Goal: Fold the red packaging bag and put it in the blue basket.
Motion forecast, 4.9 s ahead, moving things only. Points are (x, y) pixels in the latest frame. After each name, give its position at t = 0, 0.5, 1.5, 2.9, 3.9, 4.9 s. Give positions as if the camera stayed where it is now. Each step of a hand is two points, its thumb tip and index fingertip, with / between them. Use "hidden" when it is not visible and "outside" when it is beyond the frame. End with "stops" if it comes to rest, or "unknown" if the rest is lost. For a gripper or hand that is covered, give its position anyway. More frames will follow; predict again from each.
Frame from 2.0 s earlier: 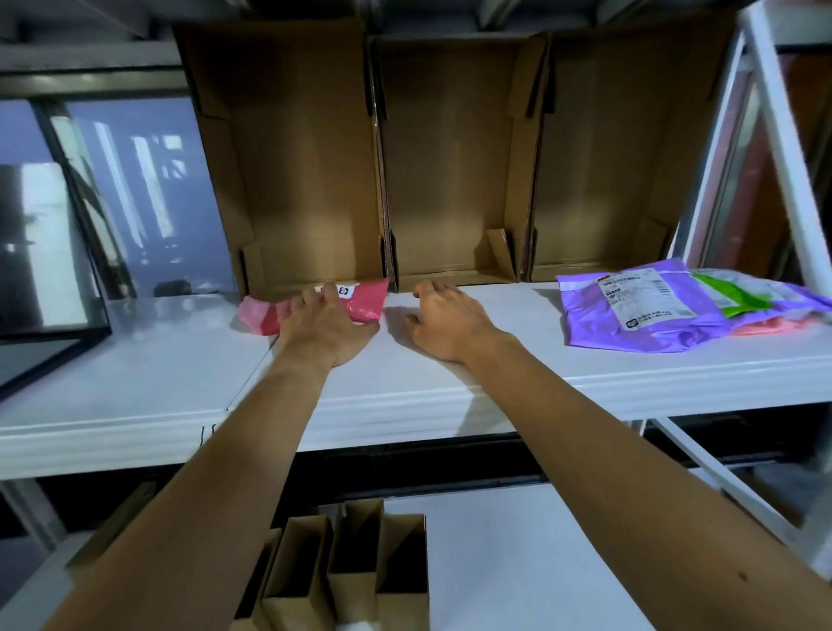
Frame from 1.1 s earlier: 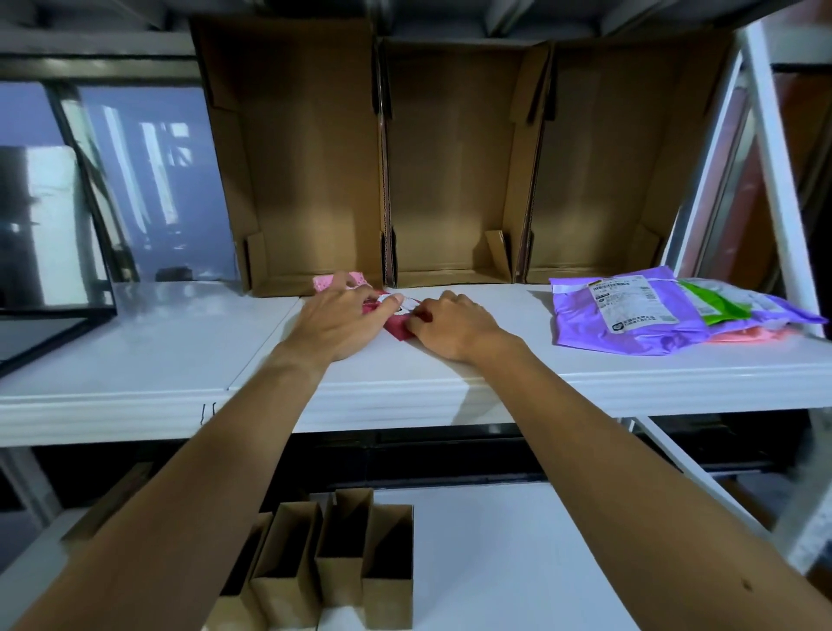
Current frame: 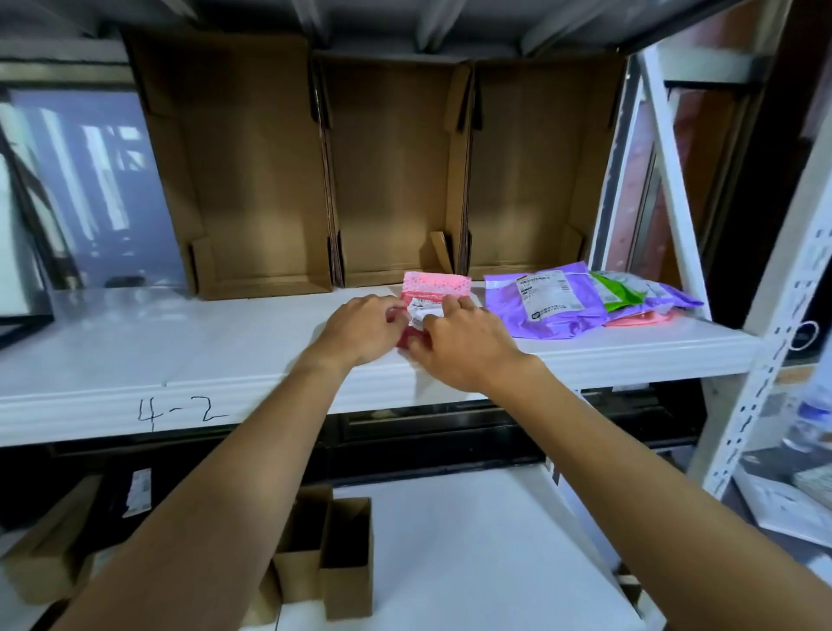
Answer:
red packaging bag: (432, 310) (426, 323) (419, 316) stops
left hand: (404, 309)/(408, 303) (404, 307)/(398, 328) (428, 318)/(412, 323) (416, 322)/(410, 303) (422, 311)/(410, 315) (415, 305)/(420, 320)
right hand: (407, 334)/(430, 325) (430, 323)/(426, 312) (434, 316)/(425, 330) (417, 328)/(417, 308) (431, 322)/(416, 322) (413, 327)/(403, 317)

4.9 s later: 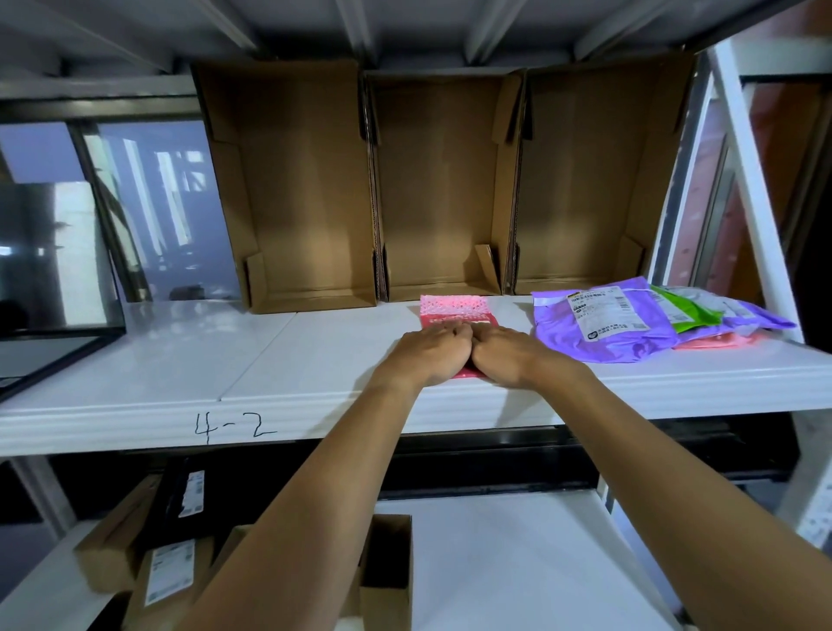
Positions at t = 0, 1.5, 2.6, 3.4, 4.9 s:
red packaging bag: (460, 333) (460, 333) (460, 332) (463, 333) (459, 310)
left hand: (461, 322)/(465, 336) (456, 330)/(455, 343) (463, 329)/(443, 330) (450, 333)/(437, 343) (432, 318)/(437, 319)
right hand: (458, 344)/(448, 333) (482, 341)/(458, 336) (458, 358)/(455, 335) (498, 335)/(489, 320) (493, 328)/(479, 325)

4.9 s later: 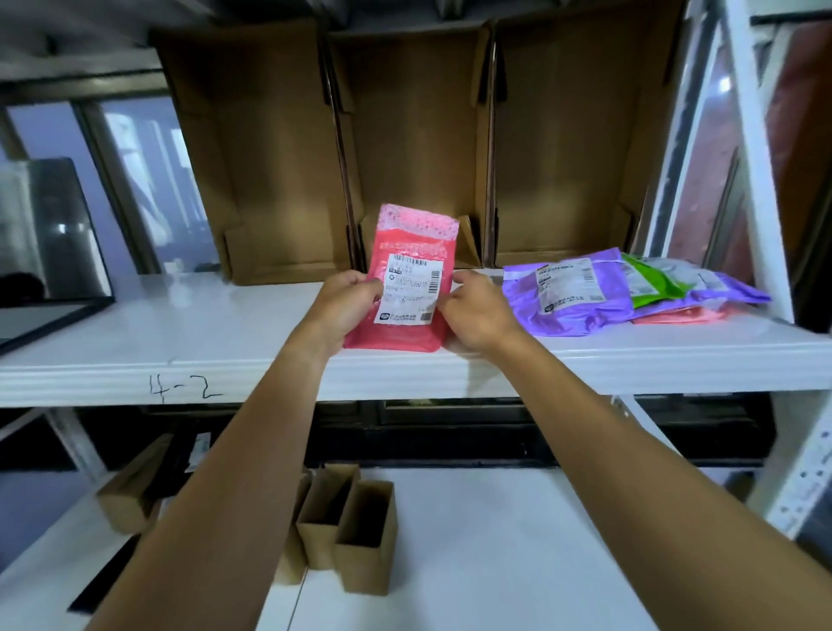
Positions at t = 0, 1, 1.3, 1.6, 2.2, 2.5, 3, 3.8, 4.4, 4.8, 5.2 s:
red packaging bag: (406, 282) (415, 321) (420, 352) (439, 398) (487, 499) (498, 505) (483, 480) (472, 492) (482, 465) (479, 478) (493, 507)
left hand: (383, 290)/(386, 291) (382, 334)/(391, 327) (377, 366)/(388, 364) (376, 346)/(384, 337) (426, 402)/(428, 394) (429, 398)/(450, 374) (453, 393)/(445, 393) (457, 399)/(453, 401) (459, 428)/(460, 411) (457, 448)/(458, 431) (459, 500)/(464, 489)
right hand: (435, 301)/(424, 298) (461, 310)/(452, 318) (470, 350)/(459, 359) (500, 391)/(493, 408) (544, 391)/(536, 352) (543, 387)/(525, 374) (512, 365)/(521, 354) (480, 392)/(483, 394) (495, 393)/(490, 394) (503, 453)/(492, 438) (520, 486)/(510, 476)

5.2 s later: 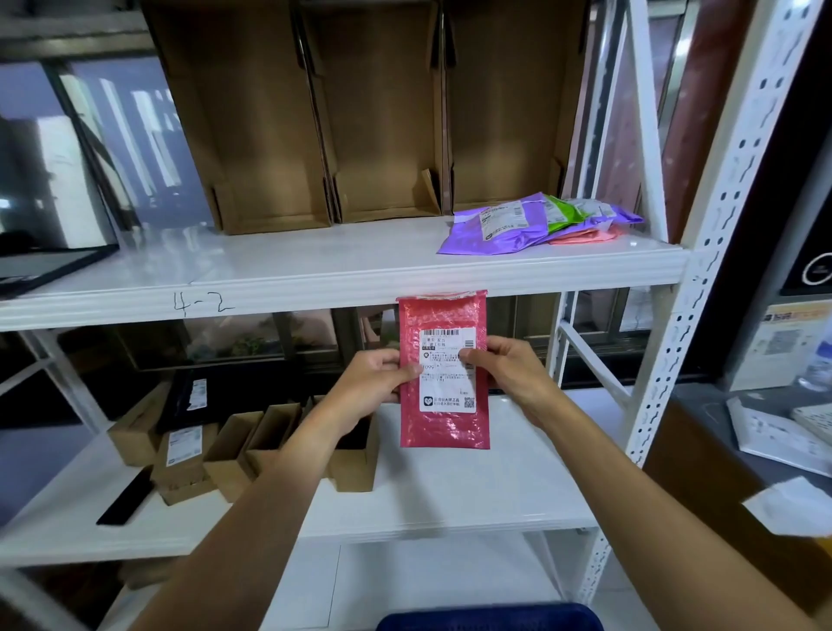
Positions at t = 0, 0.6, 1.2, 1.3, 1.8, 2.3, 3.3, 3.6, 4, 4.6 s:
red packaging bag: (445, 370) (453, 432) (459, 495) (465, 510) (505, 584) outside outside outside outside outside
left hand: (421, 366)/(424, 361) (430, 430)/(435, 423) (437, 498)/(439, 496) (443, 514)/(446, 512) (480, 605)/(483, 607) outside outside outside outside outside
right hand: (463, 353)/(457, 350) (470, 420)/(464, 414) (488, 514)/(486, 516) (493, 529)/(492, 529) (534, 603)/(530, 602) outside outside outside outside outside

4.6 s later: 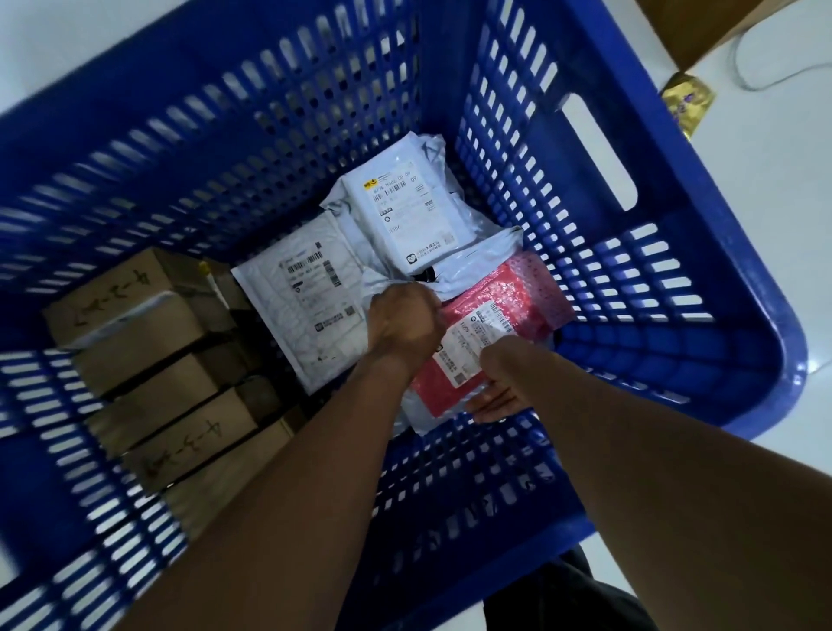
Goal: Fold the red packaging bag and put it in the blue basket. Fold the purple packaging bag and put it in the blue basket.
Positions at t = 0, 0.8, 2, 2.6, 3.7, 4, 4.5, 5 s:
left hand: (454, 305)/(433, 324) (347, 283)/(348, 269) unknown
right hand: (484, 366)/(476, 385) (423, 337)/(424, 358) unknown

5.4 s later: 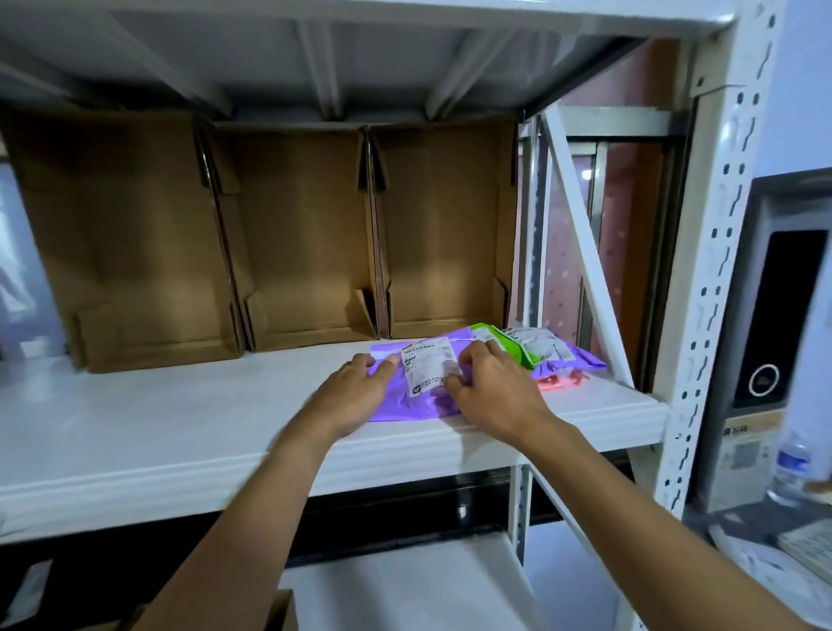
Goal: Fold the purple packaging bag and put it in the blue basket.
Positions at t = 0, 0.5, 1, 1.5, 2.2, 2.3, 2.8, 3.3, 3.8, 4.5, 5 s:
purple packaging bag: (422, 376) (386, 388) (384, 392) (382, 392) (382, 389) (382, 391) (385, 389) (385, 390) (387, 390) (369, 388) (355, 390)
left hand: (394, 354)/(380, 360) (357, 344)/(363, 363) (370, 364)/(375, 369) (377, 366)/(375, 356) (376, 379)/(379, 354) (377, 379)/(379, 357) (380, 371)/(367, 358) (381, 375)/(373, 358) (370, 358)/(365, 364) (354, 399)/(339, 376) (336, 397)/(322, 376)
right hand: (450, 373)/(464, 361) (420, 396)/(428, 376) (397, 349)/(398, 342) (396, 369)/(393, 368) (384, 375)/(385, 356) (383, 375)/(383, 359) (390, 374)/(395, 364) (395, 379)/(397, 373) (399, 360)/(400, 372) (414, 357)/(425, 372) (402, 415)/(402, 398)

